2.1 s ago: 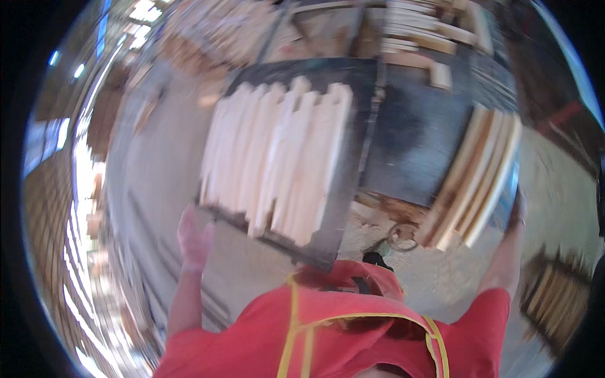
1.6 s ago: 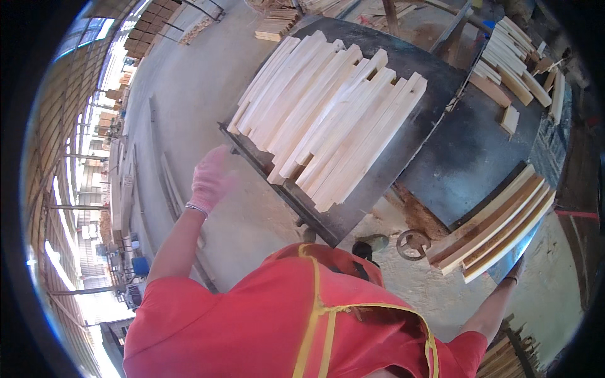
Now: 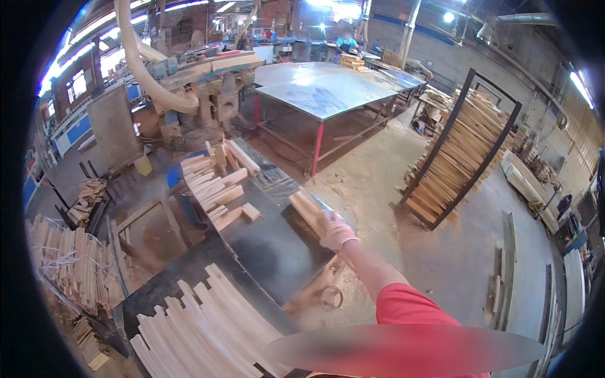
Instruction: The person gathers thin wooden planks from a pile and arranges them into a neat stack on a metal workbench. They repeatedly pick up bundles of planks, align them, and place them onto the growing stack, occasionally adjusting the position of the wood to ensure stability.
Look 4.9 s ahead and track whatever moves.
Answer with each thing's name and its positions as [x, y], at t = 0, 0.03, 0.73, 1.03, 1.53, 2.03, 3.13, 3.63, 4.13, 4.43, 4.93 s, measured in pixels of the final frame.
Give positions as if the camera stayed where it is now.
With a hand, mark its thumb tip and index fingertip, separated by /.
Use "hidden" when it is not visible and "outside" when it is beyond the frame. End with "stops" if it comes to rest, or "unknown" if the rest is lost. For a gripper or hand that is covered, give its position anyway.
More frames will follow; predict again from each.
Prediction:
wide bundle of pale wooden planks: [203, 335] [203, 335] [203, 335] [203, 335] [231, 342] [272, 336] [382, 273] [481, 248] [515, 233] [517, 231] [527, 207]
small bunch of tan wooden planks: [314, 214] [313, 215] [201, 333] [213, 329] [243, 321] [296, 306] [397, 272] [491, 262] [529, 260] [530, 256] hidden
left hand: outside outside [169, 377]/[160, 370] [162, 377]/[162, 375] [182, 371]/[180, 366] [230, 363]/[219, 359] [317, 305]/[302, 289] [462, 238]/[454, 223] [507, 216]/[502, 211] [509, 210]/[506, 210] [523, 194]/[517, 190]
right hand: [322, 240]/[324, 214] [323, 237]/[326, 211] [227, 354]/[209, 326] [236, 316]/[241, 289] [278, 319]/[287, 301] [336, 300]/[331, 293] [436, 282]/[423, 271] [506, 275]/[500, 268] [527, 265]/[522, 265] [527, 260]/[525, 260] [538, 231]/[532, 232]

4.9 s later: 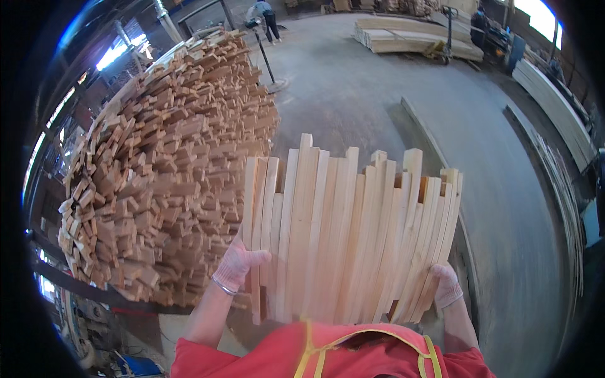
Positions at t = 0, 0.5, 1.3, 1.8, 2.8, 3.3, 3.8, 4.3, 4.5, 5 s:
wide bundle of pale wooden planks: [345, 236] [353, 108] [327, 48] [326, 33] [303, 23] [290, 23] [287, 24] [290, 24] [291, 23] [294, 26]
left hand: [271, 257]/[267, 223] [306, 108]/[299, 93] [304, 43]/[294, 43] [308, 28]/[301, 28] [293, 19]/[287, 20] [284, 18]/[276, 19] [286, 18]/[276, 19] [294, 18]/[283, 19] [294, 17]/[284, 18] [302, 19]/[293, 21]
right hand: [434, 270]/[422, 250] [428, 139]/[417, 138] [371, 53]/[367, 59] [357, 31]/[354, 38] [327, 20]/[326, 24] [311, 16]/[310, 21] [306, 18]/[303, 21] stops

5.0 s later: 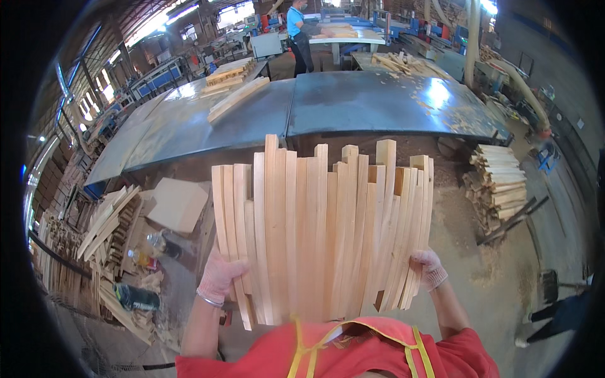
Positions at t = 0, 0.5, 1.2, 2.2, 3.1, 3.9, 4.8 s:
wide bundle of pale wooden planks: [320, 234] [315, 147] [307, 137] [298, 113] stops
left hand: [251, 265]/[239, 230] [270, 119]/[263, 112] [278, 114]/[274, 113] [267, 124]/[260, 121] [394, 149]/[402, 157] [419, 124]/[421, 132] [446, 155]/[447, 158]
right hand: [414, 256]/[400, 237] [374, 132]/[369, 134] [342, 108]/[339, 114] [331, 106]/[336, 109] [393, 146]/[398, 153] [458, 168]/[462, 175] [479, 195]/[483, 201]

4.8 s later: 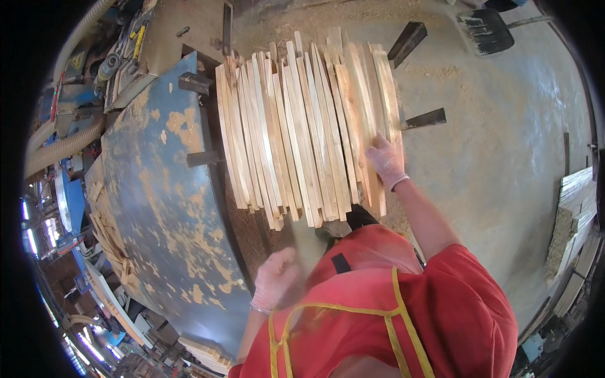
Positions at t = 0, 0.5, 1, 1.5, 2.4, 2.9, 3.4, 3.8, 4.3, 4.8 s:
bundle of thin wooden slats: [291, 134] [291, 134] [291, 134] [291, 134] [294, 138] [304, 191] [298, 193] [293, 188] [298, 143] [290, 142]
left hand: [293, 269]/[292, 255] [313, 258]/[309, 238] [316, 256]/[311, 245] [331, 251]/[327, 231] [250, 171]/[245, 167] [285, 217]/[275, 207] [289, 217]/[274, 207] [285, 207]/[267, 208] [273, 159]/[257, 159] [273, 158]/[251, 157]
right hand: [368, 149]/[371, 129] [357, 141]/[364, 125] [364, 152]/[377, 125] [348, 154]/[365, 125] [343, 151]/[364, 137] [361, 203]/[358, 194] [361, 203]/[362, 194] [361, 195]/[363, 190] [370, 144]/[382, 130] [352, 154]/[367, 134]

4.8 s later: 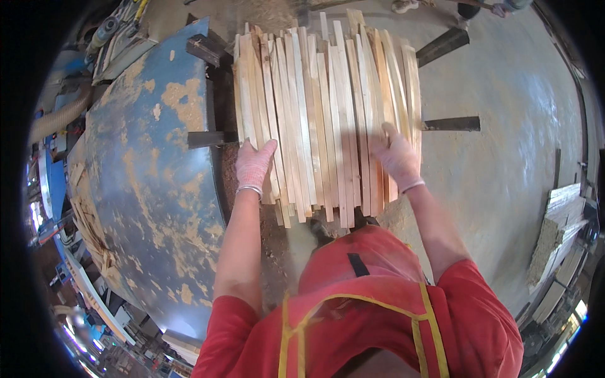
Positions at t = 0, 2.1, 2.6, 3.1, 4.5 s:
bundle of thin wooden slats: [314, 123] [298, 128] [301, 135] [298, 136] [304, 151]
left hand: [275, 142]/[246, 140] [251, 170]/[229, 161] [242, 161]/[243, 164] [243, 163]/[247, 165] [248, 177]/[267, 176]
right hand: [374, 146]/[389, 126] [366, 163]/[376, 135] [342, 217]/[360, 194] [332, 210]/[356, 190] [370, 205]/[353, 205]

